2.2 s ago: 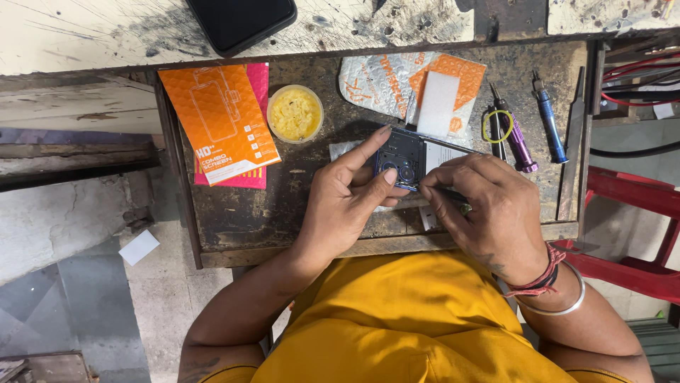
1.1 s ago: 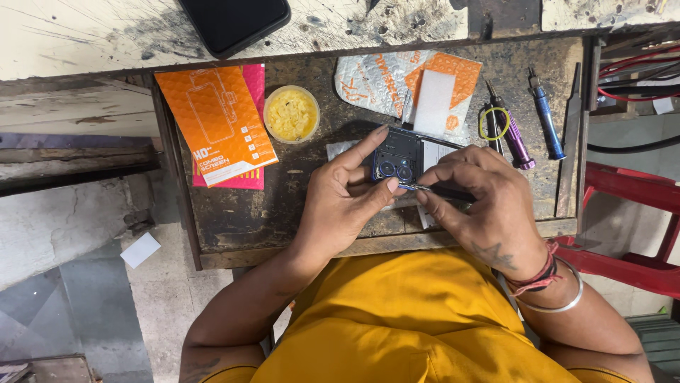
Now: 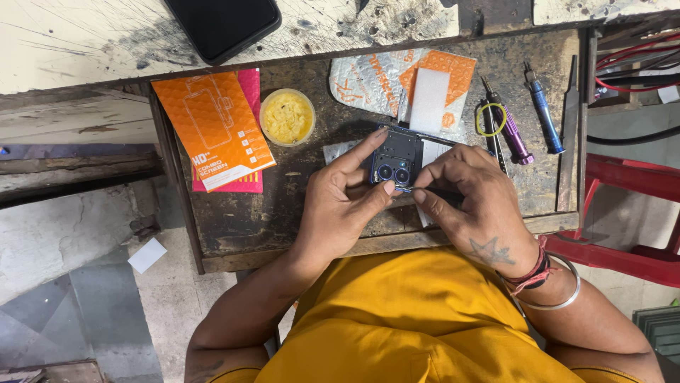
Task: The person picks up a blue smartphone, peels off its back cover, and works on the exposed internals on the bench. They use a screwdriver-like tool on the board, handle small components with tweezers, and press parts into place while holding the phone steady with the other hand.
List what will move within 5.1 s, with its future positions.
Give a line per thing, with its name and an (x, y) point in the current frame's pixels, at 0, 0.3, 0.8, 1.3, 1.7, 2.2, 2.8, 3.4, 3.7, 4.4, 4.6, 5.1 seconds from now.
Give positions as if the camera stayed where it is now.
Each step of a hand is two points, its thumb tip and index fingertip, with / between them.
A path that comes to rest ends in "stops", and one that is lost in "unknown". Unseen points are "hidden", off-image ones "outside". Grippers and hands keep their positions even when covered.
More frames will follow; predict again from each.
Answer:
opened blue smartphone: (429, 165) (430, 166) (429, 165) (431, 164) (431, 164) (432, 164) (432, 164) (412, 174) (405, 164) (396, 176) stops
blue precision screwdriver: (544, 111) (544, 111) (544, 111) (544, 111) (544, 111) (544, 111) (544, 111) (544, 111) (544, 111) (544, 111) (544, 111) (561, 100)
left hand: (393, 186)/(382, 132) (393, 186)/(382, 132) (390, 186)/(380, 131) (392, 184)/(382, 130) (392, 185)/(382, 131) (392, 187)/(382, 134) (389, 184)/(380, 135) (369, 233)/(341, 136) (369, 221)/(356, 135) (361, 215)/(356, 149) stops
right hand: (419, 197)/(426, 186) (427, 199)/(432, 188) (433, 207)/(449, 197) (421, 201)/(416, 183) (425, 202)/(415, 186) (420, 208)/(408, 185) (428, 202)/(416, 184) (419, 202)/(413, 187) (422, 207)/(404, 181) (513, 149)/(530, 133) (537, 138)/(566, 126) (575, 131)/(580, 115)

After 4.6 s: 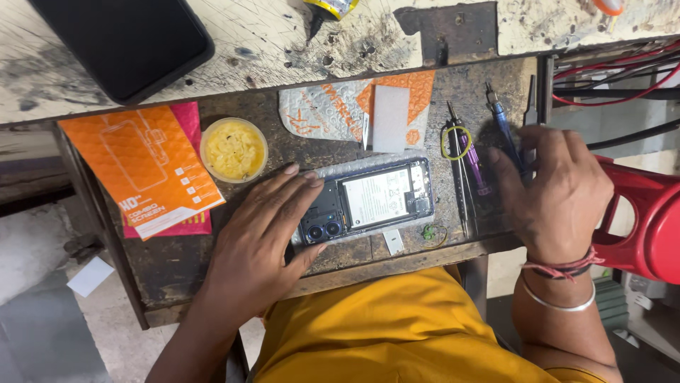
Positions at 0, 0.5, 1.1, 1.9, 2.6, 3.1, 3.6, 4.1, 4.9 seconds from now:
blue precision screwdriver: (504, 129) (517, 120) (482, 205) (451, 198) hidden hidden hidden hidden hidden
black smartphone: (123, 32) (123, 32) (123, 32) (123, 32) (123, 32) (123, 32) (123, 32) outside hidden
left hand: (325, 247)/(318, 181) (327, 249)/(319, 180) (321, 251)/(311, 184) (323, 249)/(308, 179) (322, 250)/(306, 178) (322, 249)/(307, 178) (326, 254)/(307, 180) (214, 39)/outside (214, 112)/(203, 71)
right hand: (496, 158)/(522, 147) (531, 151)/(535, 137) (488, 207)/(489, 193) (478, 213)/(447, 191) (469, 204)/(453, 193) (462, 207)/(464, 202) (448, 219)/(445, 206) (439, 224)/(427, 204) (435, 228)/(425, 207)

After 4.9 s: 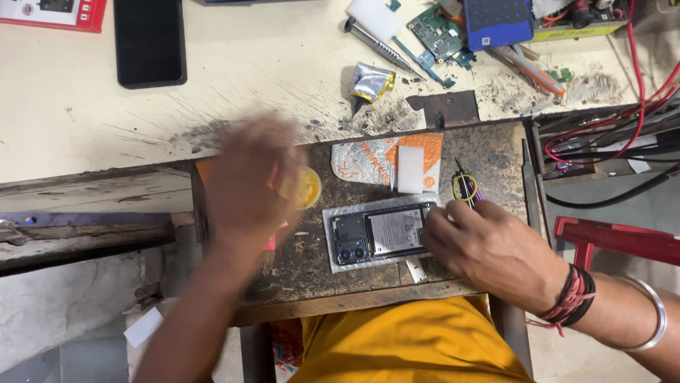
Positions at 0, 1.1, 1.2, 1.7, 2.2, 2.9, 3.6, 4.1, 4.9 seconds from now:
opened blue smartphone: (386, 233) (375, 223) stops
blue precision screwdriver: hidden hidden hidden hidden (440, 227) (442, 201) hidden hidden hidden
left hand: (294, 155)/(292, 129) (382, 255)/(373, 198) (382, 256)/(374, 198) (387, 255)/(380, 204) (394, 235)/(395, 220) (378, 243)/(389, 230) (380, 246)/(391, 229) (378, 243)/(389, 228) (378, 239)/(389, 227)
right hand: (454, 252)/(444, 234) (453, 234)/(434, 217) (453, 232)/(441, 218) (461, 230)/(448, 218) (453, 237)/(441, 220) (459, 210)/(446, 197) (453, 223)/(438, 208) (436, 214)/(436, 207) (437, 210)/(441, 202)

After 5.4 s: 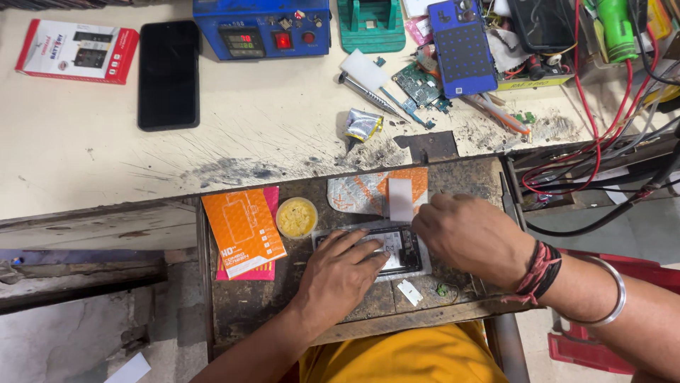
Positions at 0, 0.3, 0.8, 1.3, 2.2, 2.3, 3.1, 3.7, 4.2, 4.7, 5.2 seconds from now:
right hand: (433, 242)/(431, 233) (433, 244)/(422, 234) (444, 240)/(428, 231) (449, 237)/(428, 227) (441, 239)/(436, 227) (437, 241)/(435, 229) (448, 240)/(442, 230) (453, 237)/(441, 230) (444, 242)/(445, 238) (443, 238)/(434, 220) (446, 237)/(438, 224)

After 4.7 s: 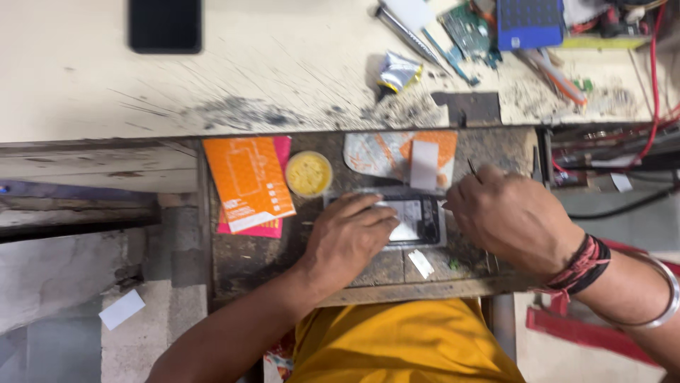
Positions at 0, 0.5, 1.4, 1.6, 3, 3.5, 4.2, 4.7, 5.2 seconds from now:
blue precision screwdriver: hidden hidden hidden hidden (439, 211) (474, 211) stops
left hand: (388, 230)/(393, 222) (388, 228)/(391, 221) (388, 226)/(391, 220) (388, 226)/(392, 221) (391, 215)/(396, 201) (334, 163)/(334, 150) (250, 64)/(255, 65) (238, 49)/(258, 22) (369, 175)/(373, 150)
right hand: (465, 211)/(457, 191) (466, 210)/(459, 195) (470, 209)/(448, 188) (467, 215)/(453, 201) (433, 217)/(432, 206) (467, 213)/(469, 201) (469, 215)/(475, 205) stops

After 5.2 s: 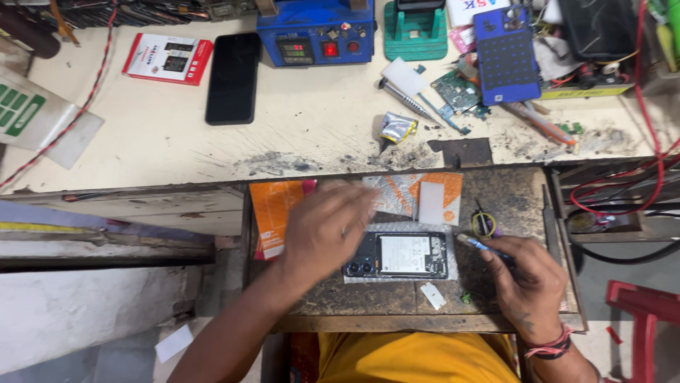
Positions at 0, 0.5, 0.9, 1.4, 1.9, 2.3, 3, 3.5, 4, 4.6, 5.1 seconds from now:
blue precision screwdriver: (487, 250) (445, 268) (452, 257) (449, 260) (448, 250) (456, 265) (481, 257) (478, 259) (482, 265) (478, 269) (470, 264)
left hand: (376, 211)/(380, 190) (408, 268)/(422, 258) (414, 258)/(408, 255) (414, 261)/(408, 257) (413, 252)/(406, 248) (428, 264)/(425, 255) (420, 290)/(423, 235) (420, 292)/(422, 236) (422, 299)/(423, 239) (422, 294)/(423, 245) (421, 294)/(422, 245)
right hand: (485, 251)/(491, 241) (452, 275)/(451, 261) (482, 133)/(480, 109) outside (445, 142)/(452, 122) (464, 275)/(455, 255) (494, 267)/(486, 253) (495, 270)/(485, 256) (502, 279)/(488, 262) (494, 280)/(479, 264) (500, 282)/(473, 260)

